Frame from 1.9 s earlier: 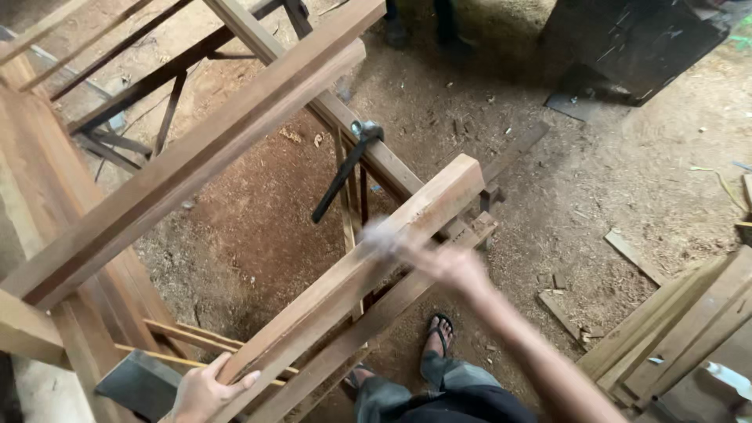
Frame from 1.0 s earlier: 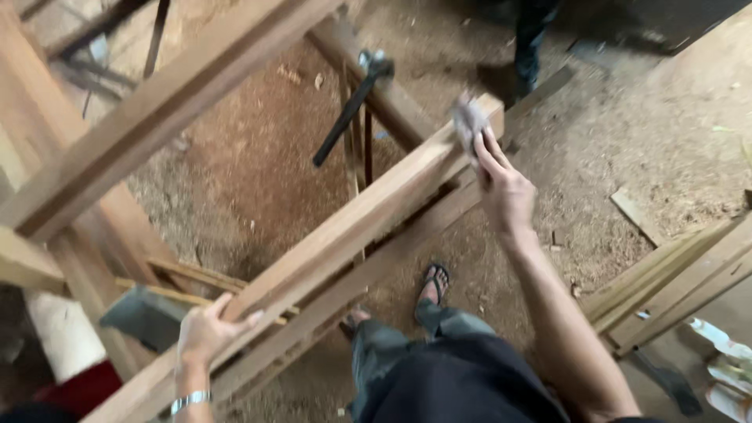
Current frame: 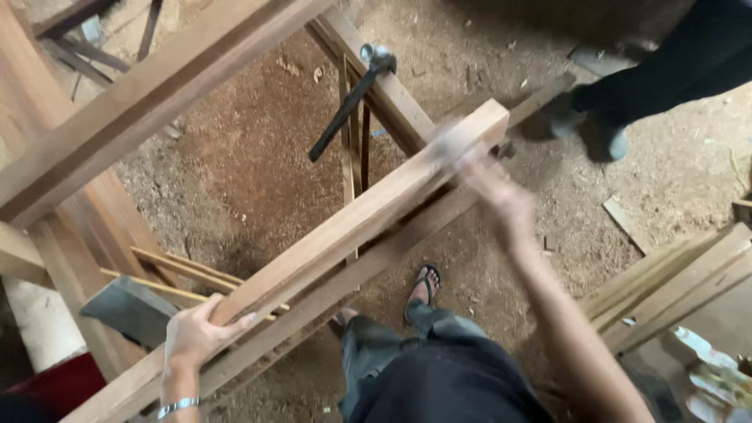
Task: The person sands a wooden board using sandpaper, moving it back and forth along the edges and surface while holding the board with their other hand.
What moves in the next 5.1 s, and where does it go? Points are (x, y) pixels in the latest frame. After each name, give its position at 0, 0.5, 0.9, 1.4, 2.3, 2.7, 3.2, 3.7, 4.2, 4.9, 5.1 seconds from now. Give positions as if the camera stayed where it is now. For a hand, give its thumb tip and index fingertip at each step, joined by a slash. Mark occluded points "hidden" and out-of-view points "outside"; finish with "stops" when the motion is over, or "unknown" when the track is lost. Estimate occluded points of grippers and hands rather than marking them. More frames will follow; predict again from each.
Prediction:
long wooden board: (237, 307) (240, 305) (246, 305) (245, 309) (250, 307) (251, 310) (245, 315) (248, 314) stops
sandpaper wrapped around a file: (451, 146) (468, 123) (475, 118) (464, 118) (431, 141) (435, 135) (420, 157) (458, 136) (486, 94) (465, 136) (478, 100)
left hand: (251, 317)/(220, 296) (252, 317)/(224, 302) (256, 316)/(226, 302) (257, 317)/(227, 303) (265, 318)/(234, 304) (264, 317)/(232, 303) (260, 322)/(232, 308) (261, 322)/(232, 309) (266, 318)/(235, 308) stops
right hand: (465, 182)/(463, 161) (473, 164)/(456, 137) (478, 177)/(460, 139) (474, 156)/(476, 131) (456, 162)/(446, 144) (467, 172)/(457, 161) (451, 176)/(446, 161) (478, 160)/(464, 142) (483, 138)/(477, 125) (479, 158)/(465, 137) (477, 126)/(467, 105)

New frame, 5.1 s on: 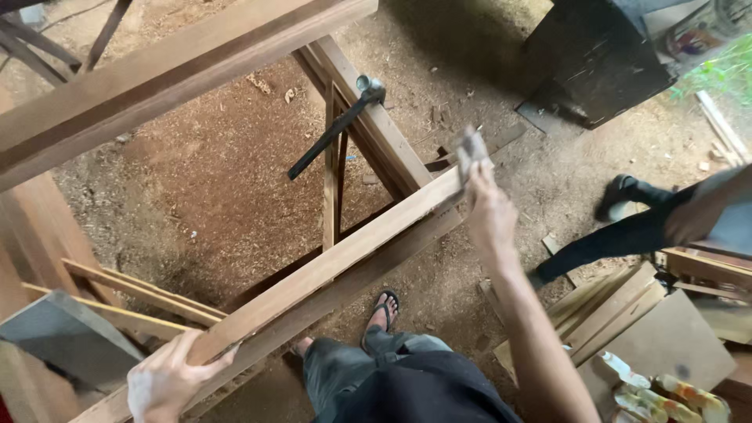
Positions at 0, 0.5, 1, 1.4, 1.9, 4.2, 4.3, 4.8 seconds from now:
long wooden board: (215, 341) (220, 336) (215, 338) (213, 342) (215, 340) (193, 346) stops
sandpaper wrapped around a file: (472, 153) (465, 159) (413, 190) (471, 161) (451, 174) (354, 234) (413, 206) (403, 204)
left hand: (232, 351)/(197, 335) (236, 349)/(198, 332) (235, 343)/(200, 329) (234, 348)/(197, 334) (235, 344)/(200, 332) (243, 346)/(206, 324) stops
right hand: (470, 176)/(462, 155) (473, 185)/(469, 162) (438, 210)/(428, 189) (470, 192)/(466, 183) (458, 204)/(449, 196) (378, 274)/(361, 246) (415, 233)/(403, 198) (421, 247)/(411, 235)

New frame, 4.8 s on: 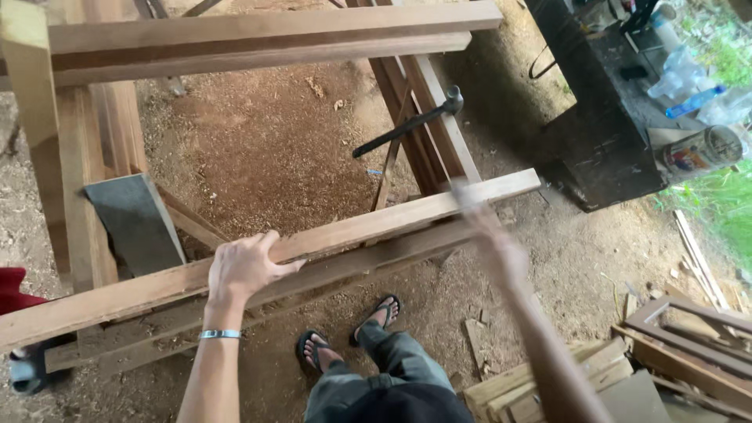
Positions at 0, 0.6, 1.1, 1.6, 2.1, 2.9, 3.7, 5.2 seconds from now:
long wooden board: (256, 257) (252, 262) (251, 260) (248, 261) (249, 265) (259, 257) (291, 238) (330, 238)
sandpaper wrapped around a file: (466, 197) (367, 234) (462, 189) (406, 209) (397, 211) (447, 205) (395, 206) (398, 234)
left hand: (304, 269)/(277, 241) (301, 271)/(275, 243) (299, 273)/(271, 245) (298, 268)/(270, 247) (299, 271)/(271, 248) (312, 266)/(285, 239) (332, 246)/(304, 221) (405, 270)/(398, 266)
right hand: (472, 236)/(463, 226) (400, 254)/(380, 231) (464, 211)/(456, 208) (420, 258)/(409, 232) (412, 253)/(393, 227) (452, 240)/(450, 218) (411, 244)/(399, 218) (410, 243)/(404, 258)

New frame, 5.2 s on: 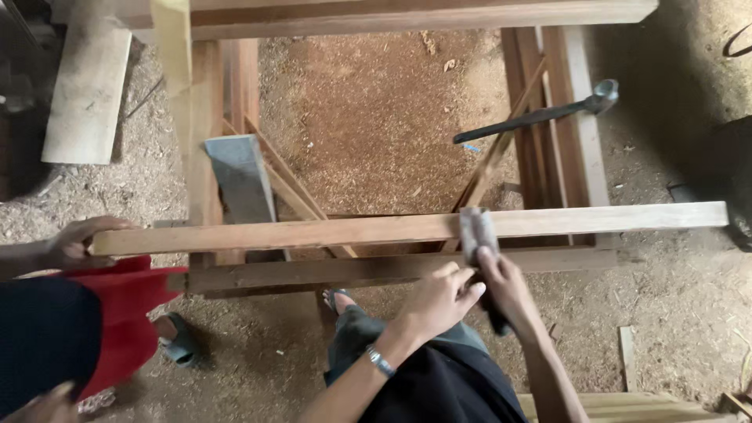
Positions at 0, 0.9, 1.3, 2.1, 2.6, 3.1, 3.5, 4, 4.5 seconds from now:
long wooden board: (405, 229) (383, 216) (373, 213) stops
sandpaper wrapped around a file: (478, 237) (438, 229) (441, 218) (414, 217) (415, 214) (425, 220) (476, 212) (568, 218) (569, 219)
left hand: (477, 283)/(470, 275) (274, 240)/(240, 210) (272, 237)/(240, 203) (270, 236)/(238, 207) (268, 233)/(236, 204) (264, 234)/(236, 204) (266, 234)/(237, 207) (269, 237)/(237, 206) (267, 233)/(230, 207)
right hand: (489, 252)/(478, 263) (434, 246)/(422, 259) (438, 234)/(425, 258) (438, 228)/(425, 241) (439, 227)/(431, 242) (445, 234)/(434, 252) (484, 226)/(468, 248) (552, 232)/(529, 247) (557, 233)/(533, 249)

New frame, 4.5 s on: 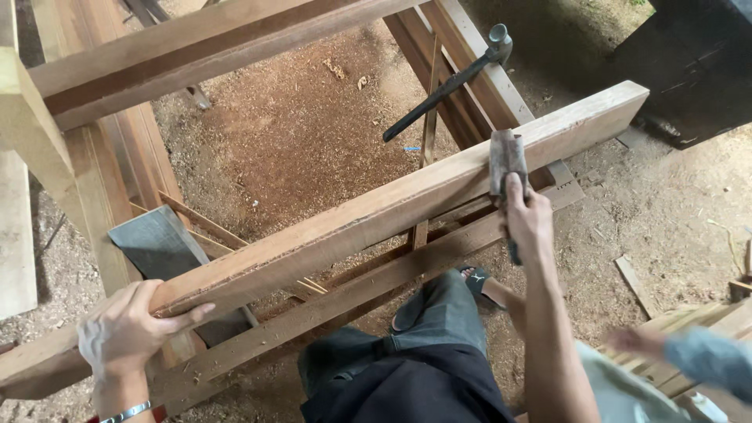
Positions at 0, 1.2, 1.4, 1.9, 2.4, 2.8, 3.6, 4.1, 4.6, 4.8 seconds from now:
long wooden board: (322, 242) (318, 237) (312, 239) (311, 244) (328, 247) (343, 239) (354, 218) stops
sandpaper wrapped around a file: (508, 163) (478, 180) (321, 249) (389, 214) (434, 210) (539, 172) (461, 194) (480, 190) (494, 158) (553, 143)
left hand: (210, 308)/(157, 297) (209, 310)/(162, 294) (206, 311)/(160, 295) (210, 315)/(160, 296) (207, 318)/(162, 306) (374, 270)/(336, 219) (388, 226)/(346, 211) stops
right hand: (503, 182)/(489, 208) (469, 197)/(455, 228) (356, 253)/(358, 263) (417, 219)/(415, 243) (440, 222)/(434, 232) (528, 192)/(510, 205) (478, 214)/(475, 213) (500, 205)/(490, 216) (517, 168)/(504, 179) (548, 157)/(530, 175)

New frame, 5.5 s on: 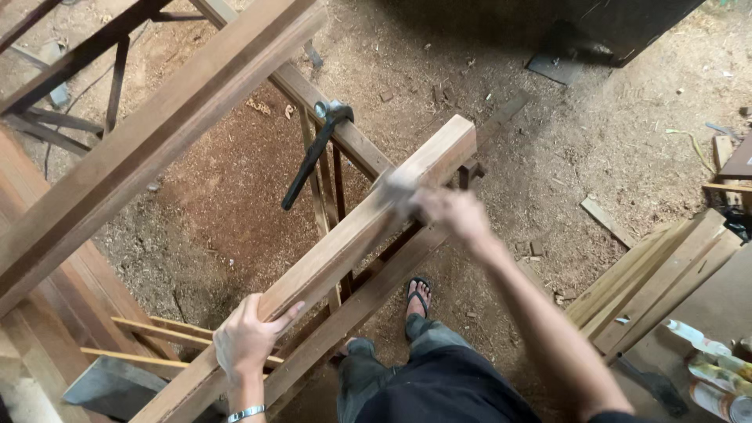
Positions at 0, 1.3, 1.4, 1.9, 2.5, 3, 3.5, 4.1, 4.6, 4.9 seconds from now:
long wooden board: (266, 311) (253, 329) (253, 327) (255, 329) (255, 327) (257, 326) (257, 326) (257, 324) (273, 310) (277, 311)
sandpaper wrapped around a file: (402, 194) (399, 221) (382, 239) (345, 272) (391, 224) (474, 147) (439, 180) (442, 193) (432, 196) (387, 236)
right hand: (419, 199)/(427, 196) (414, 226)/(416, 232) (406, 237)/(413, 250) (372, 265)/(372, 274) (401, 237)/(397, 251) (475, 165)/(465, 187) (448, 196)/(447, 205) (440, 210)/(435, 234) (435, 211)/(434, 234) (405, 244)/(405, 254)

